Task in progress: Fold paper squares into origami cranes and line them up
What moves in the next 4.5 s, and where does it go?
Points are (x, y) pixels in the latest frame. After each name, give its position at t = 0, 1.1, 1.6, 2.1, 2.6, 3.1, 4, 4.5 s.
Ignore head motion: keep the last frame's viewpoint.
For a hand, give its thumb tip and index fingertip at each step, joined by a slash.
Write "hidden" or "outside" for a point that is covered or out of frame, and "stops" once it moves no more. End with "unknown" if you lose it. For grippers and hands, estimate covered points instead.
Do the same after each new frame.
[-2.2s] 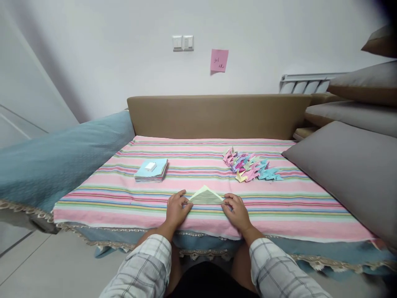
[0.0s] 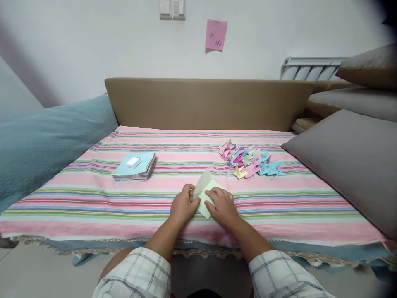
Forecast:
light green paper square: (206, 191) (208, 195) (206, 196) (207, 199) (207, 199) (205, 201) (207, 204) (207, 204)
left hand: (197, 200)/(196, 190) (194, 207)/(200, 189) (198, 202)/(197, 187) (196, 202)/(197, 191) (196, 202)/(197, 190) (196, 203)/(198, 190) (196, 206)/(205, 196) (197, 208)/(206, 196)
right hand: (206, 201)/(204, 192) (208, 204)/(203, 197) (206, 207)/(202, 200) (223, 192)/(219, 187) (223, 182)/(215, 179) (220, 186)/(212, 184) (214, 194)/(209, 195) (214, 199)/(209, 196)

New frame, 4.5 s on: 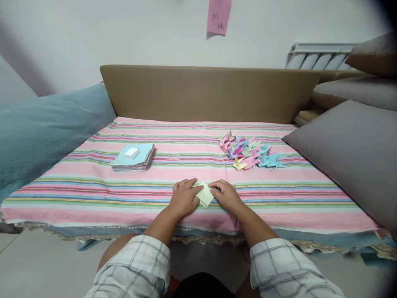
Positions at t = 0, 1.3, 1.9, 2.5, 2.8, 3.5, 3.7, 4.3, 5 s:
left hand: (195, 198)/(204, 187) (196, 198)/(204, 188) (189, 201)/(199, 191) (191, 197)/(197, 192) (190, 197)/(197, 192) (205, 213)/(198, 191) (203, 212)/(199, 191) (189, 195)/(192, 190) (188, 195)/(194, 179)
right hand: (212, 189)/(208, 187) (223, 189)/(216, 192) (214, 195)/(204, 195) (213, 198)/(202, 196) (214, 202)/(203, 205) (211, 192)/(205, 186) (210, 194)/(206, 187) (208, 196)/(203, 191) (206, 198)/(202, 191)

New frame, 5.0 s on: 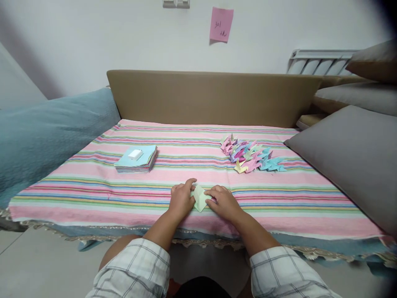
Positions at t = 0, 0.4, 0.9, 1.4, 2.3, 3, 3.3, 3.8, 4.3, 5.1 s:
light green paper square: (200, 198) (199, 197) (200, 199) (200, 198) (199, 196) (203, 194) (205, 193) (206, 192) (204, 195) (204, 196)
left hand: (190, 197)/(196, 181) (192, 196)/(195, 181) (197, 197)/(197, 198) (202, 202)/(201, 196) (201, 208)/(200, 193) (206, 203)/(206, 194) (206, 202)/(207, 194) (206, 202)/(208, 196) (202, 206)/(200, 202) (201, 205)/(199, 203)
right hand: (207, 201)/(204, 194) (205, 201)/(202, 193) (205, 202)/(202, 193) (206, 202)/(202, 193) (207, 200)/(205, 197) (210, 199)/(209, 198) (211, 197)/(207, 194) (212, 199)/(209, 184) (213, 200)/(210, 198) (209, 203)/(208, 203)

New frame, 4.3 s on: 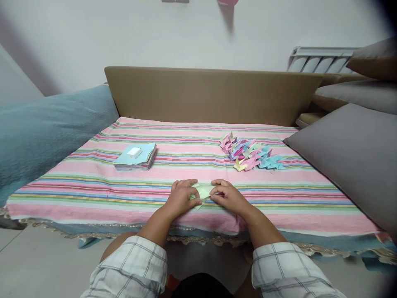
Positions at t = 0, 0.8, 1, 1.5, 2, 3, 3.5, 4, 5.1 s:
left hand: (201, 203)/(199, 200) (200, 203)/(199, 201) (200, 202)/(197, 200) (201, 197)/(198, 197) (201, 194)/(200, 197) (194, 196)/(191, 198) (192, 195)/(188, 196) (191, 195)/(186, 196) (201, 210)/(206, 206)

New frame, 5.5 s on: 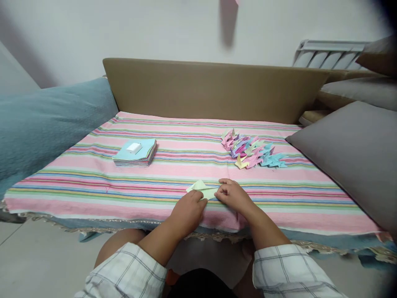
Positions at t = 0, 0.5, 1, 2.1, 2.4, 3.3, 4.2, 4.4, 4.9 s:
left hand: (202, 207)/(207, 204) (203, 209)/(211, 200) (205, 209)/(212, 200) (206, 209)/(213, 199) (208, 210)/(213, 199) (207, 210)/(213, 199) (203, 210)/(207, 202) (199, 210)/(201, 204) (194, 205)/(198, 195)
right hand: (216, 193)/(217, 197) (217, 196)/(218, 198) (220, 197)/(221, 198) (219, 189)/(219, 193) (216, 188)/(220, 194) (222, 196)/(222, 191) (219, 200)/(206, 200) (217, 201)/(205, 201) (214, 203)/(202, 200)

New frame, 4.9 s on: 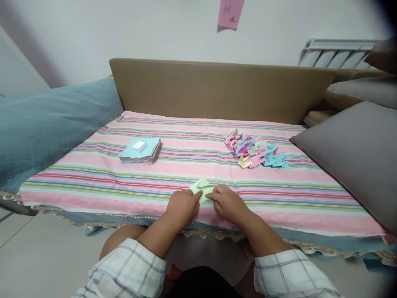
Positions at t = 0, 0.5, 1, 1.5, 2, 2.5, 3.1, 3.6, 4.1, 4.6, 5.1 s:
left hand: (197, 202)/(201, 192) (193, 197)/(187, 198) (209, 202)/(211, 193) (203, 195)/(204, 195) (194, 191)/(201, 191) (202, 206)/(205, 197) (201, 200)/(200, 197) (201, 196)/(201, 198) (200, 196)/(196, 200) (205, 204)/(207, 199) (206, 197)/(204, 201)
right hand: (216, 201)/(205, 198) (217, 197)/(208, 196) (220, 184)/(220, 184) (221, 181)/(221, 186) (220, 195)/(209, 186) (213, 198)/(209, 198) (210, 193)/(208, 196) (210, 193)/(210, 195) (208, 193)/(210, 195) (214, 199)/(209, 196) (210, 194)/(210, 196)

